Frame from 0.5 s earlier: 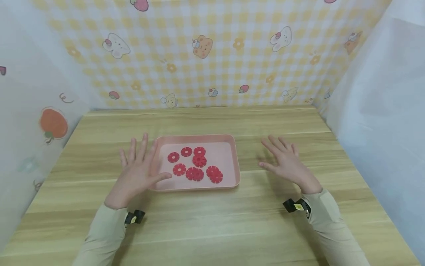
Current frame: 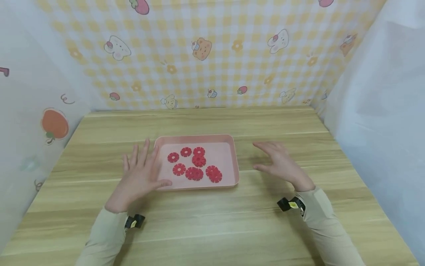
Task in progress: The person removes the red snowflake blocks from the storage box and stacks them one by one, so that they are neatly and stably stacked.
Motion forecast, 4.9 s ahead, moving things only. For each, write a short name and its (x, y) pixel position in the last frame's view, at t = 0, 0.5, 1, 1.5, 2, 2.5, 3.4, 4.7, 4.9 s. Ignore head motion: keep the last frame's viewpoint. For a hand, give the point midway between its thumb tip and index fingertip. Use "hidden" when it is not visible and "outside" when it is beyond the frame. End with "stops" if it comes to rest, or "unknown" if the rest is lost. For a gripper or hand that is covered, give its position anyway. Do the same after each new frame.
red snowflake block: (199, 160) (199, 160) (199, 160) (199, 160) (199, 160) (199, 160) (198, 160) (202, 153) (206, 150)
right hand: (252, 155) (243, 160) (230, 162) (218, 159) (205, 156) (198, 156) (193, 163) (197, 158) (200, 154)

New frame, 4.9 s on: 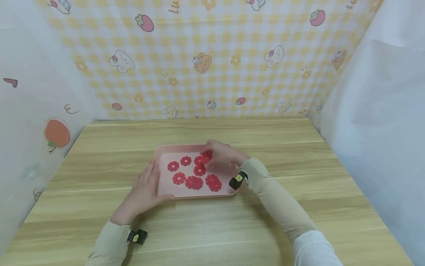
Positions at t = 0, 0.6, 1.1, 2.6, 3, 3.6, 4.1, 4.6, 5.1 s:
red snowflake block: (207, 158) (224, 151) (239, 149) (243, 157) stops
right hand: (200, 162) (218, 153) (234, 151) (239, 157) (235, 153) (218, 152) (203, 160) (197, 171) (197, 173)

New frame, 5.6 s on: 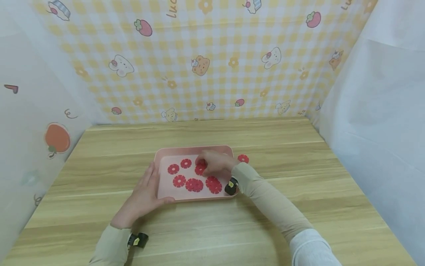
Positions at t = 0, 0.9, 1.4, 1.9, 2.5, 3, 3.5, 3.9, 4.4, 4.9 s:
red snowflake block: (201, 169) (212, 157) (230, 152) (241, 155) (243, 158) stops
right hand: (196, 172) (207, 161) (226, 154) (238, 157) (240, 160) (240, 159) (236, 152) (223, 151) (208, 156) (198, 161)

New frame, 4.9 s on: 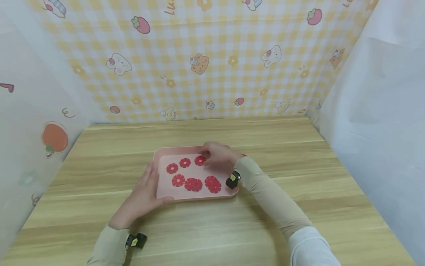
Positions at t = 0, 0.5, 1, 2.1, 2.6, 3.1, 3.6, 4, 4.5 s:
red snowflake block: (200, 161) (200, 162) (201, 163) (203, 162) (210, 157) (226, 150) (240, 151) (243, 156) (243, 157)
right hand: (197, 161) (196, 165) (195, 166) (198, 166) (205, 159) (222, 152) (237, 152) (240, 158) (239, 160)

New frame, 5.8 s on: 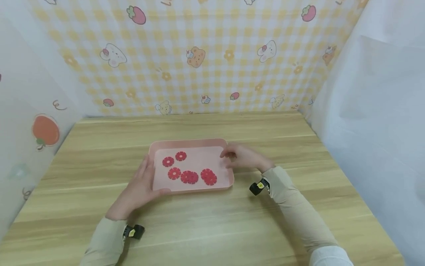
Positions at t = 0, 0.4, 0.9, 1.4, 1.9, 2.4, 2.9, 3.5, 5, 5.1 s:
red snowflake block pair: (211, 179) (211, 179) (211, 179) (209, 174) (208, 173) (208, 172) (212, 165) (229, 149) (239, 151) (238, 151)
right hand: (221, 163) (211, 172) (209, 179) (206, 177) (204, 176) (204, 176) (208, 168) (223, 152) (235, 154) (235, 153)

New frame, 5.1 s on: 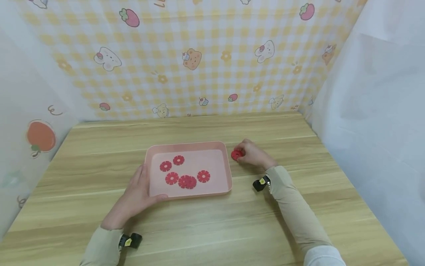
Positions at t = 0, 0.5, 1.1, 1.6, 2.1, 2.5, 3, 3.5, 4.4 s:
red snowflake block: (203, 176) (203, 176) (203, 176) (203, 176) (203, 176) (203, 177) (207, 167) (223, 154) (237, 154)
right hand: (234, 156) (229, 154) (212, 160) (203, 173) (200, 179) (200, 180) (204, 169) (220, 156) (235, 156)

